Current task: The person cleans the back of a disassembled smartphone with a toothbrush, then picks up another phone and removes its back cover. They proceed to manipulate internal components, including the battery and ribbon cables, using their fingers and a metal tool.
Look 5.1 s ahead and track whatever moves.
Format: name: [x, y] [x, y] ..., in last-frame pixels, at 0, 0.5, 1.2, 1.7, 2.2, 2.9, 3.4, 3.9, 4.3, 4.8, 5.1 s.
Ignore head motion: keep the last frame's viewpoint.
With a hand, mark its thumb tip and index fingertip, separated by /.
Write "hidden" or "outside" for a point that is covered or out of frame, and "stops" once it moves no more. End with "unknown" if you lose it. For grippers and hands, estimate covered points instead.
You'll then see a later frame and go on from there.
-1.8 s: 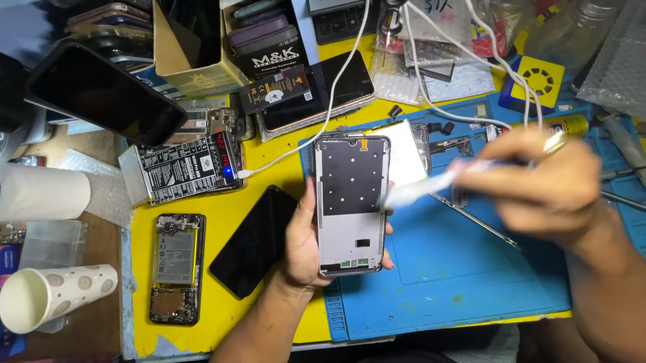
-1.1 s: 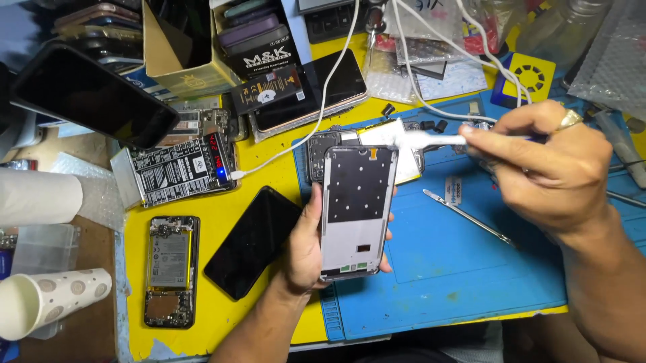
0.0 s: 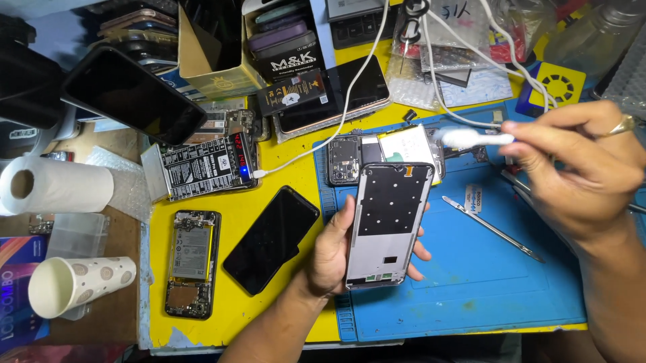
white and blue toothbrush: [513, 139] [509, 154] [490, 161] [523, 131] [495, 152] [499, 137] [493, 140] [494, 140] [494, 141] [485, 146] [484, 146]
silver and black phone frame with circuit board: [389, 226] [409, 239] [381, 220] [380, 219] [384, 220] [360, 197] [334, 193] [335, 198] [343, 199] stops
left hand: [348, 198]/[423, 203] [386, 210]/[436, 230] [345, 193]/[406, 196] [339, 189]/[413, 203] [346, 196]/[405, 199] [315, 176]/[387, 171] [284, 192]/[362, 162] [283, 194]/[368, 171] [289, 190]/[377, 177] [291, 193]/[375, 175] [292, 194]/[376, 173]
right hand: [505, 136]/[515, 125] [527, 138]/[501, 156] [486, 153]/[485, 155] [514, 117]/[532, 114] [489, 142]/[494, 144] [498, 138]/[504, 131] [494, 140]/[496, 131] unknown

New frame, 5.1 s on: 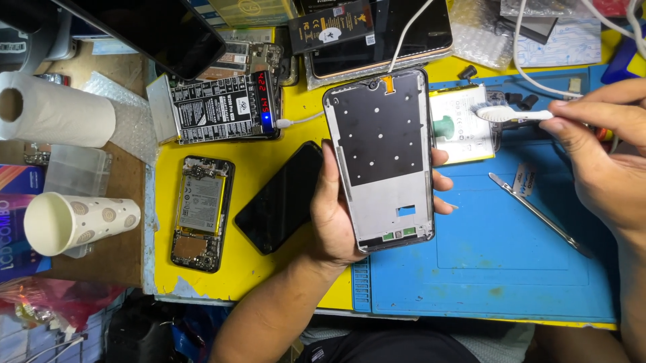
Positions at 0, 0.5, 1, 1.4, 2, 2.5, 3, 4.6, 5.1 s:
white and blue toothbrush: [552, 115] [548, 116] [548, 116] [548, 113] [550, 112] [550, 112] [615, 57] hidden hidden
silver and black phone frame with circuit board: [384, 161] [384, 163] [398, 170] [411, 185] [427, 203] [430, 202] [339, 138] [411, 261] [411, 261]
black phone screen with orange ribbon cable: [284, 197] [284, 197] [284, 197] [284, 197] [284, 197] [284, 197] [284, 197] [281, 204] [268, 218]
left hand: [323, 147]/[425, 132] [325, 148]/[426, 134] [338, 153]/[441, 147] [350, 156]/[459, 173] [369, 167]/[475, 193] [377, 171]/[476, 185] [282, 136]/[381, 103] [273, 256]/[246, 193] [267, 244]/[197, 166]
right hand: [546, 112]/[558, 105] [542, 112]/[556, 104] [542, 113]/[554, 105] [545, 110]/[557, 102] [542, 109]/[557, 98] [542, 105]/[558, 97] [614, 66]/[626, 42] unknown

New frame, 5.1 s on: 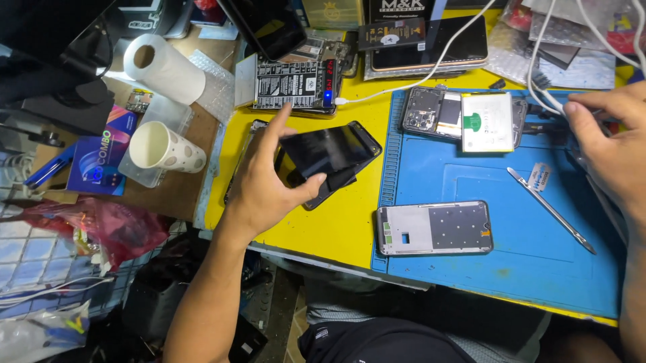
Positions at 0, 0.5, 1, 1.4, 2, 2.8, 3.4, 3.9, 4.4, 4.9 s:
silver and black phone frame with circuit board: [435, 229] [435, 229] [435, 229] [435, 229] [435, 229] [439, 222] [488, 162] [485, 161] [480, 156] [464, 159]
black phone screen with orange ribbon cable: [329, 154] [435, 135] [535, 128] [585, 103] [599, 97] [589, 134] [550, 139] [531, 146] [516, 163] [496, 160]
left hand: [321, 179]/[286, 106] [464, 153]/[428, 49] [456, 94]/[462, 88] [430, 117]/[439, 111] [445, 164]/[445, 155] [408, 250]/[402, 170] [480, 199]/[491, 117] [481, 202]/[492, 121] [471, 197]/[480, 113] [476, 208]/[487, 120]
right hand: [571, 105]/[573, 97] [506, 177]/[510, 121] [580, 134]/[493, 125] outside/[550, 86] outside/[560, 85] outside/[541, 113] [521, 205]/[552, 127] [502, 213]/[536, 136] [499, 217]/[525, 148] [484, 214]/[500, 157]

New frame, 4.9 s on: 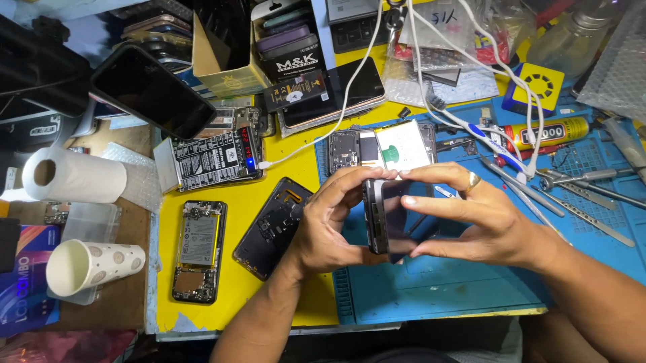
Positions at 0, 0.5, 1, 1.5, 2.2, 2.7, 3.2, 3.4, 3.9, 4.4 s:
silver and black phone frame with circuit board: [374, 217] [371, 227] [372, 227] [399, 182] [395, 186] [395, 164] [391, 171] hidden hidden hidden
black phone screen with orange ribbon cable: [399, 217] [392, 223] [396, 223] [413, 193] [410, 186] [396, 181] [390, 188] [395, 183] [396, 159] [404, 156]
left hand: [400, 261]/[383, 176] [393, 272]/[376, 184] [395, 269]/[379, 184] [383, 225]/[378, 177] [378, 214]/[380, 185] [340, 198]/[340, 173] [332, 200]/[331, 177] [337, 193]/[338, 173] [356, 186]/[354, 162] [356, 186]/[354, 160]
right hand: [417, 253]/[409, 202] [409, 254]/[397, 208] [411, 252]/[398, 211] [424, 209]/[400, 196] [424, 203]/[391, 198] [480, 158]/[448, 138] [457, 177]/[442, 157] [470, 162]/[443, 146] [437, 192]/[439, 150] [498, 122]/[511, 63]

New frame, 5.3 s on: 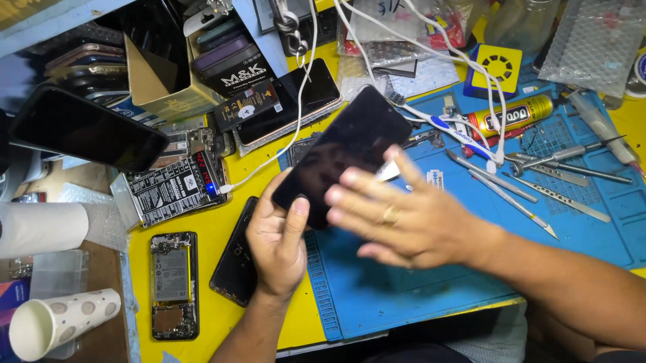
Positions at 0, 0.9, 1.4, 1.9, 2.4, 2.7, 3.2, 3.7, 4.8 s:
silver and black phone frame with circuit board: hidden [387, 163] [399, 252] [394, 289] [373, 296] stops
left hand: [300, 204]/[287, 172] [364, 238]/[383, 220] [349, 260]/[357, 255] [353, 310]/[360, 301] [348, 312]/[347, 311] [347, 311]/[348, 311] [346, 308]/[349, 311] stops
right hand: [366, 237]/[343, 200] [393, 185]/[384, 157] [406, 250]/[353, 229] [400, 275]/[365, 240] [401, 320]/[383, 302] [403, 322]/[385, 304] [398, 320]/[380, 304] [398, 320]/[382, 304] [389, 318]/[375, 304]

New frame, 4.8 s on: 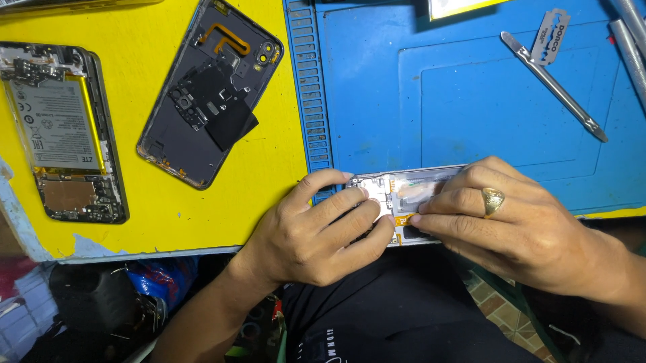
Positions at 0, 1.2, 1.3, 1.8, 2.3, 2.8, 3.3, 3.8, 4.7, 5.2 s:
silver and black phone frame with circuit board: [420, 206] [422, 206] [422, 207] [426, 205] [511, 89] [478, 102] [457, 109] [568, 36] [551, 40] [537, 50]
left hand: [385, 216]/[385, 225] [389, 225]/[387, 225] [390, 226]/[387, 228] [391, 238]/[394, 226] outside [469, 85]/[465, 104] [454, 81]/[462, 72] [482, 126]/[496, 85] [479, 116]/[490, 103] [472, 105]/[468, 113]
right hand: [429, 235]/[416, 217] [419, 257]/[418, 223] [419, 256]/[419, 223] [439, 262]/[439, 222] [537, 41]/[526, 21] [495, 57]/[504, 63] [480, 53]/[479, 52] outside outside outside

